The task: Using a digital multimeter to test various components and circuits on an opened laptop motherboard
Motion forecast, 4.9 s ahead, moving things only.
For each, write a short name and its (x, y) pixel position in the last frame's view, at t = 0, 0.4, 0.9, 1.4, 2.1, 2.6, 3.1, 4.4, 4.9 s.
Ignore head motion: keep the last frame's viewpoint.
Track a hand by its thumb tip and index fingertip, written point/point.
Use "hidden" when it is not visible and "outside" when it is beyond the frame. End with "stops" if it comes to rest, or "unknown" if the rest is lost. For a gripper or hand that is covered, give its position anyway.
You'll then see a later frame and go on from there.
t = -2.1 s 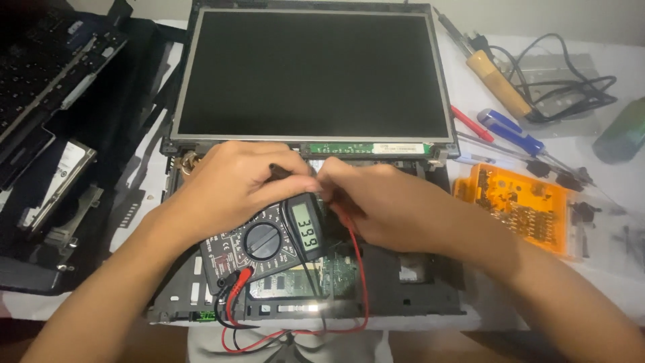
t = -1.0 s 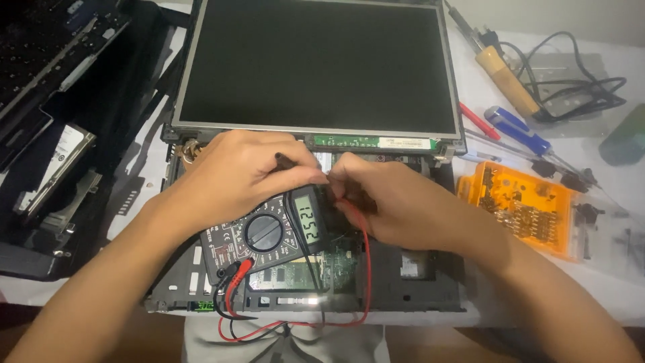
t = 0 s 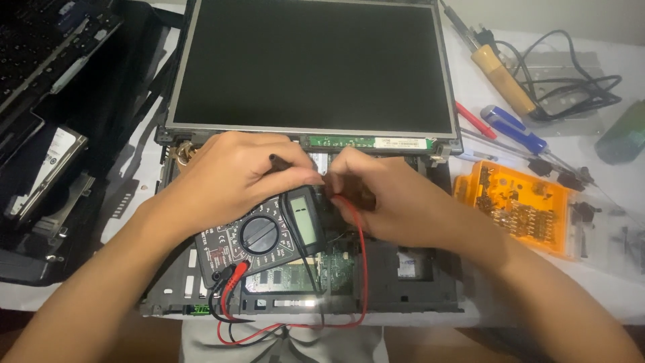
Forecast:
black multimeter probe: (281, 163) (281, 163) (279, 164) (279, 164) (281, 165) (280, 165) (282, 164) (176, 92) (262, 145)
red multimeter probe: (344, 207) (344, 209) (346, 209) (346, 210) (345, 207) (345, 208) (346, 208) (346, 208) (352, 219)
left hand: (314, 177)/(312, 182) (315, 176)/(311, 182) (314, 179)/(310, 181) (314, 181)/(312, 181) (314, 181)/(311, 183) (314, 178)/(310, 181) (315, 179)/(312, 182) (216, 82)/(248, 108) (300, 154)/(305, 174)
right hand: (339, 206)/(341, 197) (339, 208)/(343, 200) (339, 214)/(341, 201) (338, 213)/(339, 201) (341, 208)/(340, 195) (339, 214)/(339, 200) (339, 211)/(343, 201) (332, 210)/(334, 212) (341, 224)/(336, 226)

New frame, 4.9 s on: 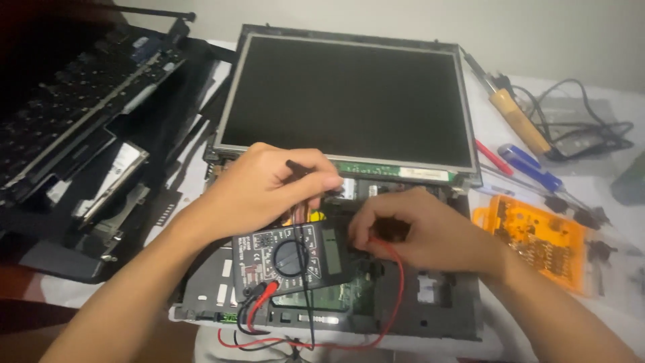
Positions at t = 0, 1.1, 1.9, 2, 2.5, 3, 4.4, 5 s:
black multimeter probe: (301, 171) (312, 186) (311, 200) (310, 199) (310, 197) (311, 197) (299, 180) (231, 130)
red multimeter probe: (377, 244) (367, 234) (365, 238) (365, 237) (368, 236) (368, 234) (369, 234) (364, 230)
left hand: (336, 181)/(337, 199) (341, 199)/(338, 205) (345, 220)/(337, 215) (343, 219)/(338, 214) (342, 216)/(337, 211) (341, 214)/(336, 211) (336, 196)/(341, 201) (225, 75)/(254, 151)
right hand: (366, 248)/(362, 249) (363, 234)/(367, 226) (360, 239)/(361, 232) (361, 241)/(363, 231) (359, 235)/(363, 227) (359, 233)/(364, 227) (359, 232)/(361, 221) (368, 236)/(364, 230)

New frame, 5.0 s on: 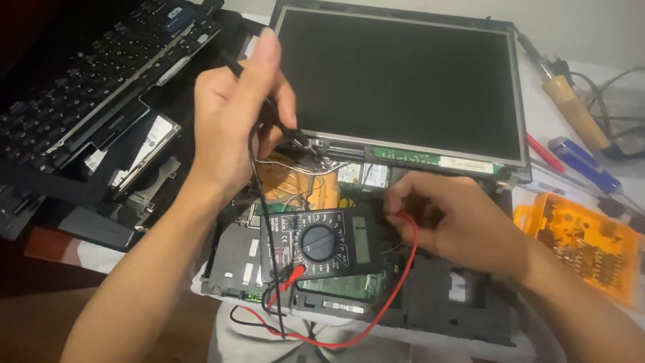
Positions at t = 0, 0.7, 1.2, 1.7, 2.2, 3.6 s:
black multimeter probe: (270, 104) (331, 141) (333, 145) (333, 146) (333, 146) (337, 152)
left hand: (269, 41)/(292, 129) (369, 140)/(354, 175) (368, 152)/(354, 181) (370, 155)/(353, 182) (371, 156)/(355, 181) (377, 162)/(355, 187)

